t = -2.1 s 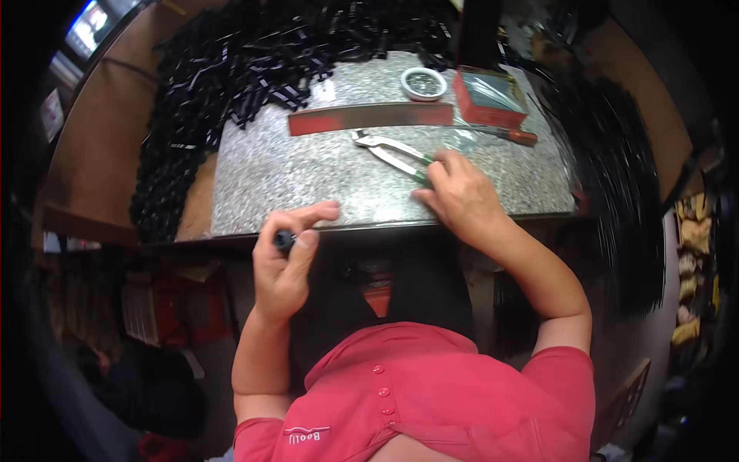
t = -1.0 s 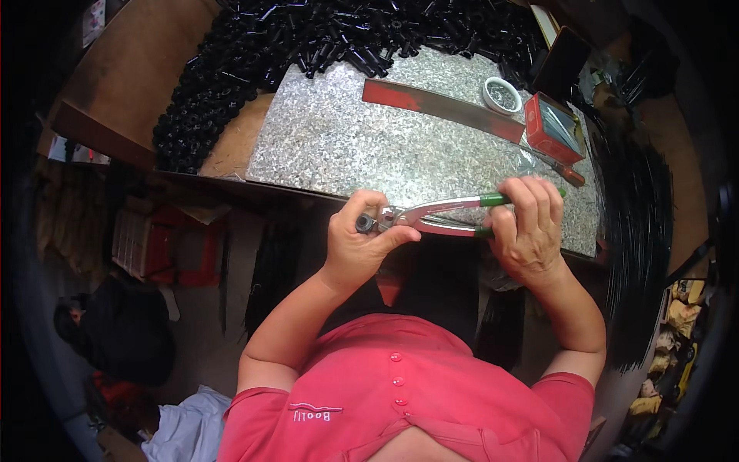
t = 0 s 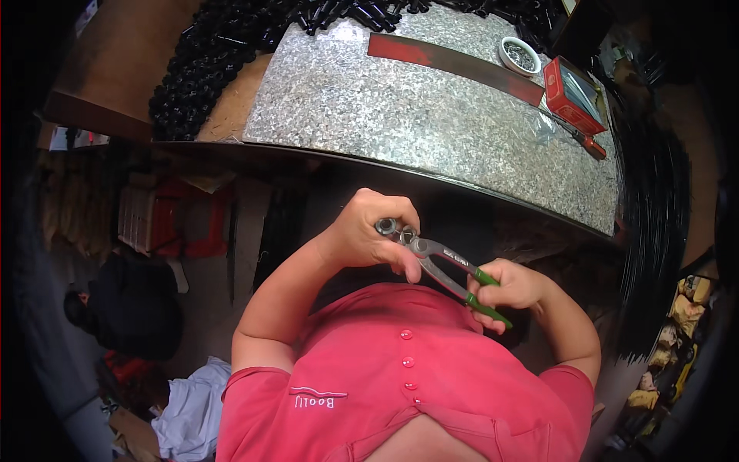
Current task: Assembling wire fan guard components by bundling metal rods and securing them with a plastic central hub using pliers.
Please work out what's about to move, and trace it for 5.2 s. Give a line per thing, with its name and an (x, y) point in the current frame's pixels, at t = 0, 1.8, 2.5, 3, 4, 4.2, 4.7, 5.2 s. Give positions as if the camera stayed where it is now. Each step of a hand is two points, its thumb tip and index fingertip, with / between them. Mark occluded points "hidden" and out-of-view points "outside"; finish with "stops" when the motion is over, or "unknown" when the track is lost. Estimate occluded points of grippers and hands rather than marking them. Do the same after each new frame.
green-handled pliers: (450, 269) (494, 41) (489, 20) (479, 188) (470, 219) (467, 233) (446, 264) (449, 254)
rod assembly with black plastic hub: (387, 228) (388, 259) (366, 226) (375, 205) (381, 213) (380, 215) (379, 221) (384, 220)
left hand: (411, 279)/(411, 231) (428, 325)/(427, 228) (417, 271)/(399, 191) (432, 243)/(395, 151) (436, 228)/(405, 155) (444, 243)/(403, 156) (441, 251)/(400, 162) (444, 249)/(405, 164)
right hand: (475, 278)/(468, 245) (526, 52)/(524, 53) (511, 49)/(515, 51) (408, 213)/(407, 204) (406, 230)/(403, 215) (406, 230)/(403, 214) (400, 249)/(403, 224) (403, 245)/(405, 221)

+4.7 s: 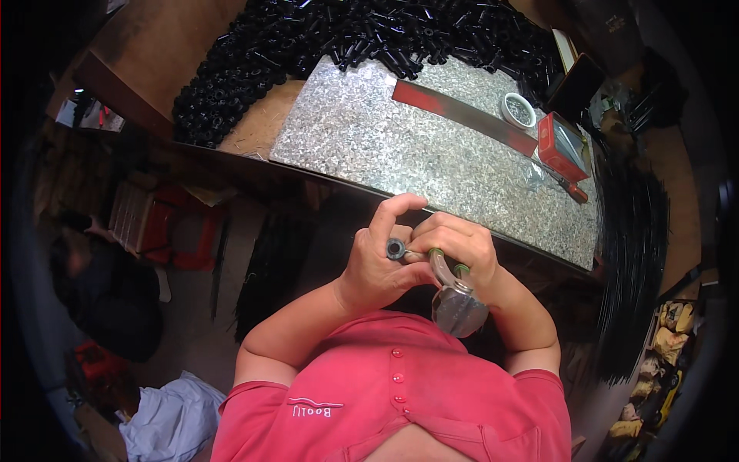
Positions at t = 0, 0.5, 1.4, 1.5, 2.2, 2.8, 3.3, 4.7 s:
green-handled pliers: (453, 286) (455, 278) (485, 256) (484, 263) (459, 294) (425, 226) (442, 256) (446, 258)
rod assembly with black plastic hub: (395, 248) (399, 248) (396, 245) (395, 245) (397, 245) (347, 222) (372, 232) (377, 236)
left hand: (447, 276)/(417, 199) (449, 275)/(421, 201) (448, 277)/(416, 199) (450, 277)/(416, 199) (448, 272)/(413, 203) (404, 266)/(370, 183) (428, 274)/(399, 208) (430, 280)/(401, 206)
right hand: (412, 273)/(418, 251) (416, 270)/(420, 249) (413, 266)/(417, 246) (414, 266)/(417, 246) (410, 260)/(420, 242) (440, 258)/(442, 217) (482, 263)/(464, 222) (482, 272)/(470, 229)

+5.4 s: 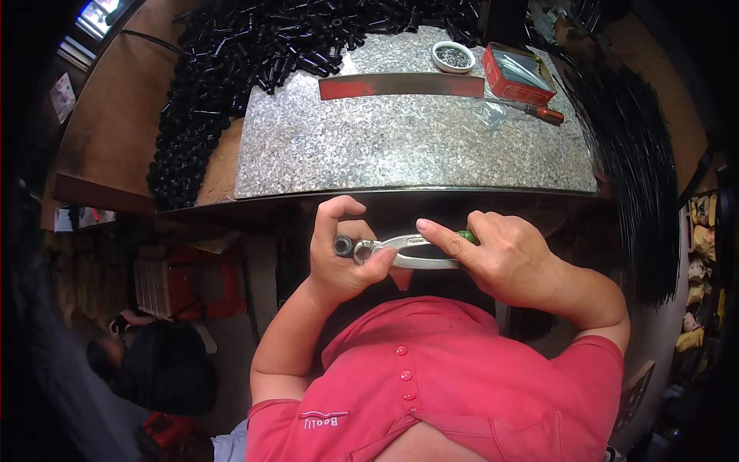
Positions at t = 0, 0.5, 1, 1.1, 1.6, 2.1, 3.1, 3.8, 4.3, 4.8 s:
green-handled pliers: (413, 251) (463, 177) (527, 153) stops
rod assembly with black plastic hub: (343, 246) (263, 221) (85, 249) (166, 256) hidden hidden hidden hidden hidden hidden
bundle of black metal rods: hidden hidden hidden hidden (662, 171) (672, 146) outside (401, 42) (412, 24) (374, 25)
left hand: (393, 248)/(358, 205) (229, 246)/(261, 180) (52, 288)/(72, 247) (156, 260)/(176, 245) (249, 233)/(248, 231) (264, 235)/(268, 217) (313, 195)/(332, 147) (195, 102)/(115, 81) (257, 129)/(202, 93) (292, 59)/(282, 30)
right hand: (467, 251)/(425, 225) (472, 215)/(470, 162) (606, 146)/(609, 144) (629, 155)/(632, 152) (656, 170)/(658, 170) (675, 148)/(677, 151) outside/(586, 7) (461, 7)/(461, 49) (480, 79)/outside (453, 94)/outside

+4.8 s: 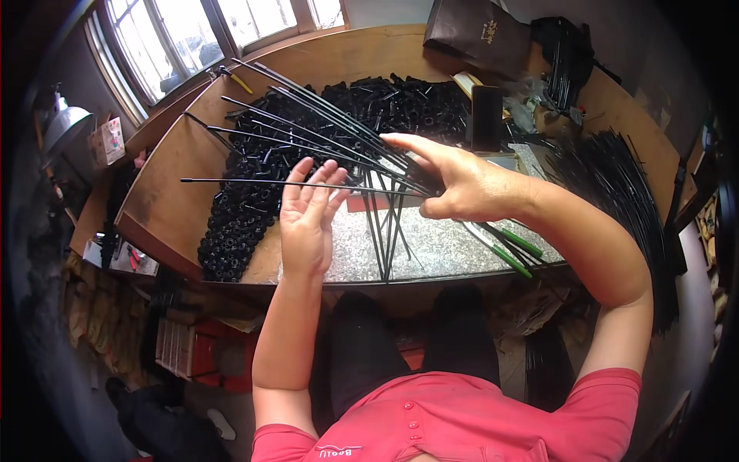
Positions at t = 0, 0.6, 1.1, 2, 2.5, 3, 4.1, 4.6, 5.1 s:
bundle of black metal rods: (381, 167) (367, 180) (368, 184) (370, 184) (323, 189) (331, 191) (330, 186) (334, 176) (305, 186)
left hand: (331, 186)/(322, 161) (266, 166)/(274, 157) (227, 195)/(236, 197) (364, 234)/(306, 179) (339, 171)/(315, 155) (349, 172)/(333, 159) (353, 181)/(341, 168) (354, 177)/(341, 164) (329, 181)/(312, 166)
right hand: (430, 209)/(382, 138) (431, 215)/(374, 148) (431, 210)/(381, 143) (427, 215)/(380, 148) (409, 251)/(374, 170) (388, 219)/(398, 225) (347, 192)/(369, 187) (365, 134)/(362, 98) (431, 72)/(430, 45)

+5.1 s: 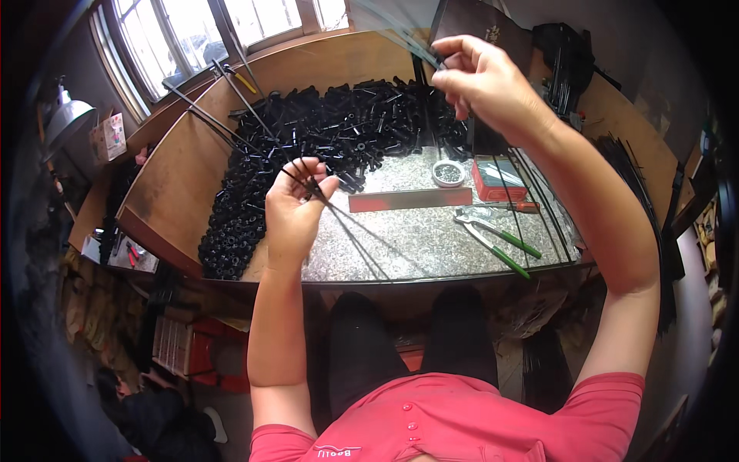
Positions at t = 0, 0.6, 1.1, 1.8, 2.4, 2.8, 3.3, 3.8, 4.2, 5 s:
bundle of black metal rods: (309, 185) (335, 177) (362, 166) (330, 175) (354, 172) (347, 173) (375, 166) (391, 253) (412, 254) (410, 249)
left hand: (332, 180)/(316, 165) (335, 157)/(331, 142) (370, 149)/(366, 144) (343, 166)/(338, 160) (368, 148)/(366, 131) (353, 149)/(352, 135) (387, 131)/(390, 117) (402, 301)/(417, 253) (420, 305)/(432, 264) (424, 297)/(422, 236)
right hand: (435, 75)/(435, 49) (405, 240)/(399, 199) (387, 179)/(391, 183) (460, 50)/(457, 71) (379, 160)/(392, 175) (421, 269)/(415, 260) (426, 288)/(421, 291) (414, 314)/(413, 310) (411, 313)/(409, 297) (436, 340)/(427, 323)

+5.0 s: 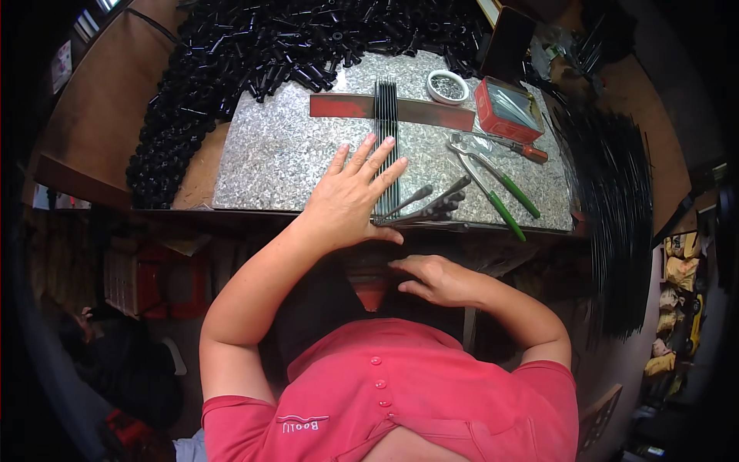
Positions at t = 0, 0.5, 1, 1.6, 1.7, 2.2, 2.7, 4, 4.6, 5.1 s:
bundle of black metal rods: (387, 173) (388, 173) (389, 172) (386, 164) (383, 158) (383, 155) (382, 152) (383, 151) stops
right hand: (403, 288)/(394, 264) (444, 248)/(433, 222) (451, 229)/(442, 204) (524, 110)/(526, 105) (521, 111)/(521, 106) (525, 104)/(524, 99) (433, 97)/(431, 95) (421, 94)/(403, 84) (423, 93)/(399, 85) (424, 92)/(409, 79)

